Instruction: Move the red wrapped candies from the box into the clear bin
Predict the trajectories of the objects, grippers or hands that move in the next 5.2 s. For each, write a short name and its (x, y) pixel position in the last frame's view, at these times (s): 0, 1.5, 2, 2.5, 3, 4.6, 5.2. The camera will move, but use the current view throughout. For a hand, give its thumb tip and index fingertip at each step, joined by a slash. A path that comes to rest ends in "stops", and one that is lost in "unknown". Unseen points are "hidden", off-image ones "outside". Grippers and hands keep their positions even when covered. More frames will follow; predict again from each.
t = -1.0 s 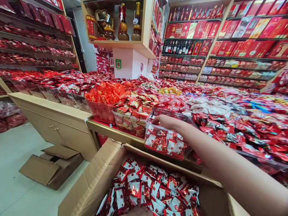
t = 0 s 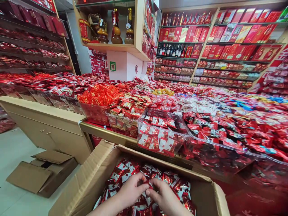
red and white wrapped candy: (148, 183) (150, 171) (148, 174) (147, 175) (148, 172) hidden hidden
left hand: (148, 186)/(147, 186) (148, 171)/(147, 172) (149, 173)/(149, 176) (146, 167)/(147, 175) (153, 181)/(148, 170) outside outside
right hand: (148, 190)/(147, 191) (156, 176)/(156, 178) (153, 178)/(156, 183) (154, 177)/(155, 186) (154, 174)/(153, 178) (155, 122)/(155, 123) outside

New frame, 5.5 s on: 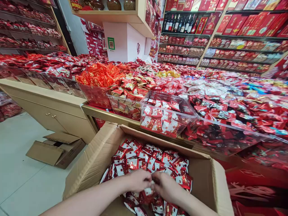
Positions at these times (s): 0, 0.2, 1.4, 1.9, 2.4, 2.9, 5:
red and white wrapped candy: (151, 184) (152, 161) (149, 162) (151, 160) (149, 158) (153, 160) hidden
left hand: (154, 186)/(152, 188) (155, 164)/(155, 163) (153, 164)/(148, 155) (151, 155)/(151, 159) (152, 158)/(149, 149) (156, 163)/(156, 160) (141, 170)/(146, 165)
right hand: (152, 184)/(152, 185) (156, 161)/(159, 166) (156, 164)/(155, 162) (156, 163)/(156, 164) (161, 161)/(159, 154) (161, 158)/(160, 161) (149, 165)/(146, 167)

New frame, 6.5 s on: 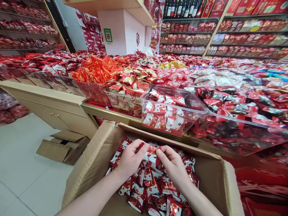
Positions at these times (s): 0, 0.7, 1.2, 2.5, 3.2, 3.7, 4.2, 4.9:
red and white wrapped candy: (151, 154) (151, 147) (153, 148) (156, 152) (161, 94) hidden hidden hidden
left hand: (148, 146)/(149, 151) (152, 149)/(148, 144) (153, 151)/(151, 147) (158, 161)/(156, 156) (157, 175)/(160, 173) (149, 188)/(154, 180) unknown
right hand: (158, 152)/(159, 158) (162, 151)/(162, 153) (159, 154)/(160, 157) (161, 155)/(159, 155) (163, 89)/(167, 91) (160, 81)/(161, 86) (164, 182)/(158, 178) (154, 150)/(153, 152)

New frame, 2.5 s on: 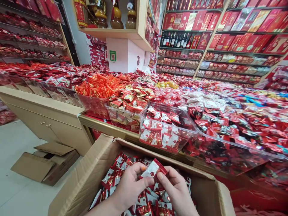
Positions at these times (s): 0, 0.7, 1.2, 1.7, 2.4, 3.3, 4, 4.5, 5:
red and white wrapped candy: (153, 172) (159, 111) hidden hidden hidden hidden hidden hidden hidden
red and white wrapped candy: hidden hidden hidden hidden (150, 176) (153, 174) (154, 175) (156, 173) (156, 172)
left hand: (156, 182)/(153, 176) (154, 199)/(157, 197) outside/(150, 206) unknown
right hand: (158, 175)/(156, 175) (160, 107)/(164, 109) (158, 101)/(159, 105) (160, 208)/(154, 204) (152, 169)/(150, 171) (159, 172)/(158, 171) (165, 178)/(163, 174) (164, 170)/(162, 172) (165, 170)/(163, 170)

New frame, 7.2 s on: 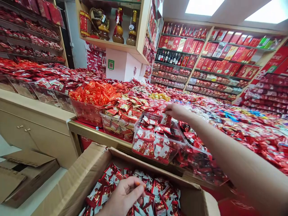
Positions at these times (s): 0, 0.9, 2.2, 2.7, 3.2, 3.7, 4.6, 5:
red and white wrapped candy: hidden hidden (147, 215) (152, 207) (149, 199) (141, 206) (145, 211) (147, 212)
right hand: (167, 113)/(166, 114) (160, 123)/(162, 121) (151, 202)/(151, 207) (160, 194)/(158, 194) (155, 198)/(152, 203) (148, 212)/outside (150, 209)/outside (156, 200)/outside

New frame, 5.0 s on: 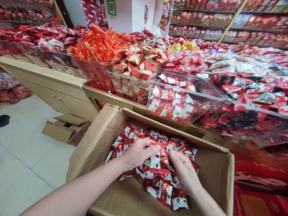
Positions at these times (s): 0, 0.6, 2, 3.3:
red and white wrapped candy: (159, 158) (158, 159) (159, 149) (161, 78)
left hand: (161, 148)/(164, 152) (161, 149)/(164, 153) (166, 156)/(165, 146) (146, 158)/(147, 155)
right hand: (169, 151)/(170, 168) (165, 154)/(166, 167) (169, 146)/(166, 153) (160, 86)/(163, 88)

